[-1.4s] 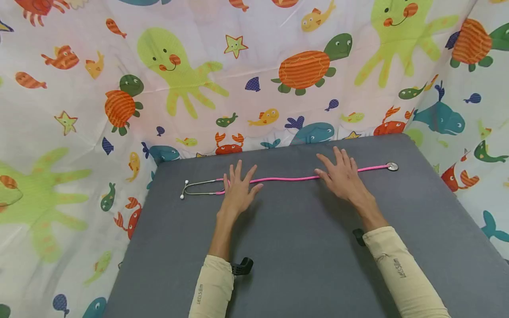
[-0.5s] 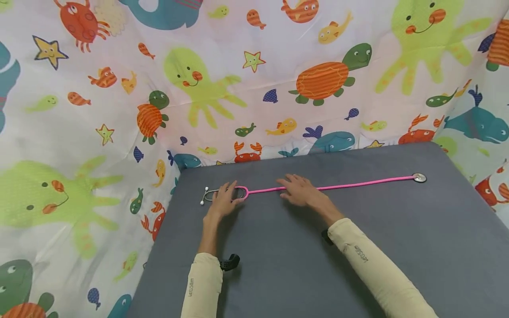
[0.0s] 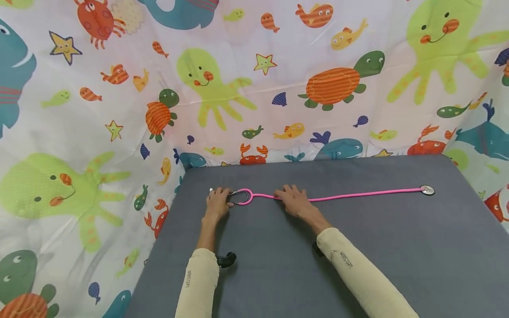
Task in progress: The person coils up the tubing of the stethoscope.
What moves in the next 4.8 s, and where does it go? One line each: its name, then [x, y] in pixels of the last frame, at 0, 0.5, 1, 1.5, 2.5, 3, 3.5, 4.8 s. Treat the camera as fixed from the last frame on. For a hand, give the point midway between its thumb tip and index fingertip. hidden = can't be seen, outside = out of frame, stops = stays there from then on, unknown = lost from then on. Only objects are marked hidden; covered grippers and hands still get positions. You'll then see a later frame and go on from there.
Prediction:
pink stethoscope: [316, 200] [311, 207] [307, 199] [303, 203] [291, 214] [295, 204] [288, 191] [293, 204]
left hand: [235, 197] [237, 197] [248, 192] [266, 196] [282, 210] [285, 204] [278, 188] [286, 197]
right hand: [281, 199] [285, 197] [276, 201] [271, 202] [281, 194] [289, 189] [291, 197] [292, 188]

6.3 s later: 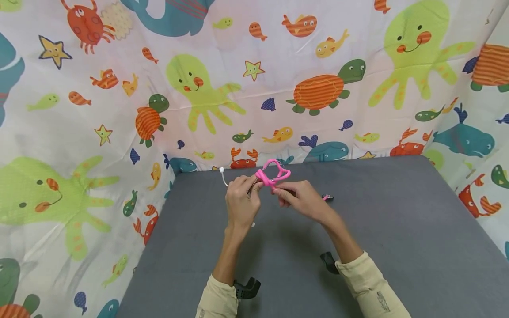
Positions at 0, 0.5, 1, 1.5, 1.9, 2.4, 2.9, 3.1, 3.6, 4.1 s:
pink stethoscope: [266, 179] [260, 181] [272, 189] [280, 199] [280, 201] [272, 187] [265, 181] [260, 178] [268, 187] [279, 204]
left hand: [264, 180] [256, 180] [268, 189] [277, 200] [278, 202] [269, 188] [262, 181] [258, 179] [263, 188] [277, 205]
right hand: [275, 195] [281, 206] [285, 183] [283, 182] [285, 183] [278, 189] [272, 200] [273, 207] [280, 198] [285, 189]

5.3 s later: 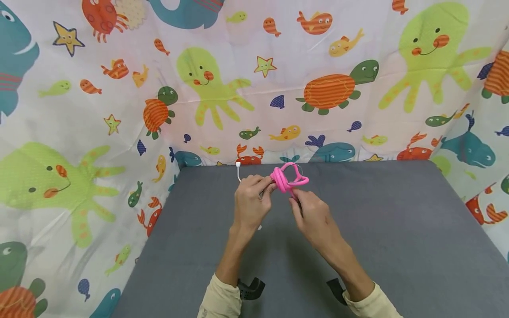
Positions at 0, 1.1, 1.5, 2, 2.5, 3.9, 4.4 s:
pink stethoscope: [280, 180] [287, 185] [294, 190] [290, 192] [293, 190] [298, 198] [304, 204]
left hand: [277, 181] [284, 184] [289, 188] [286, 192] [286, 195] [291, 201] [297, 206]
right hand: [289, 199] [307, 177] [308, 181] [307, 182] [312, 181] [320, 188] [327, 191]

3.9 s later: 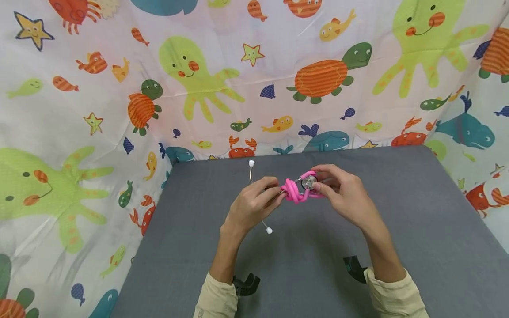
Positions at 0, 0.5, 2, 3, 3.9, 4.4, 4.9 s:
pink stethoscope: [293, 191] [299, 197] [295, 200] [292, 191] [279, 175] [275, 172] [292, 187]
left hand: [285, 195] [292, 199] [287, 204] [280, 194] [269, 179] [272, 167] [290, 186]
right hand: [314, 180] [322, 182] [311, 182] [303, 171] [293, 195] [296, 204] [304, 190]

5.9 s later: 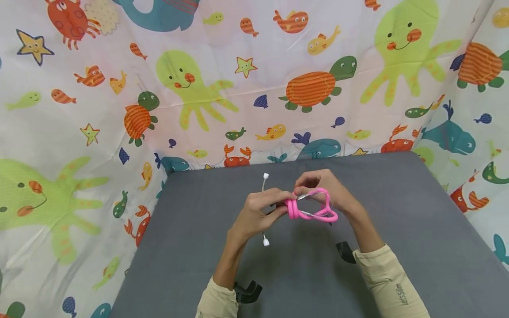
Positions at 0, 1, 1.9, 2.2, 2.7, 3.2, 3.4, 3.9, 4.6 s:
pink stethoscope: [294, 208] [272, 180] [298, 224] [296, 219] [264, 180] [268, 184] [279, 194] [284, 196] [291, 201]
left hand: [294, 204] [271, 176] [297, 219] [297, 214] [265, 177] [268, 180] [277, 188] [283, 191] [288, 196]
right hand: [297, 192] [298, 205] [303, 199] [300, 202] [292, 212] [298, 203] [298, 193] [302, 180] [304, 183]

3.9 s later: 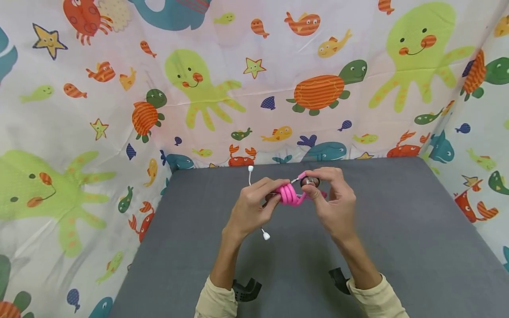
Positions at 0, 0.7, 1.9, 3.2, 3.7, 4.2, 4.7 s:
pink stethoscope: [288, 194] [295, 200] [299, 203] [297, 206] stops
left hand: [287, 190] [292, 195] [299, 199] [295, 203] stops
right hand: [307, 179] [309, 183] [315, 188] [310, 195] [310, 196] [312, 197] [312, 201]

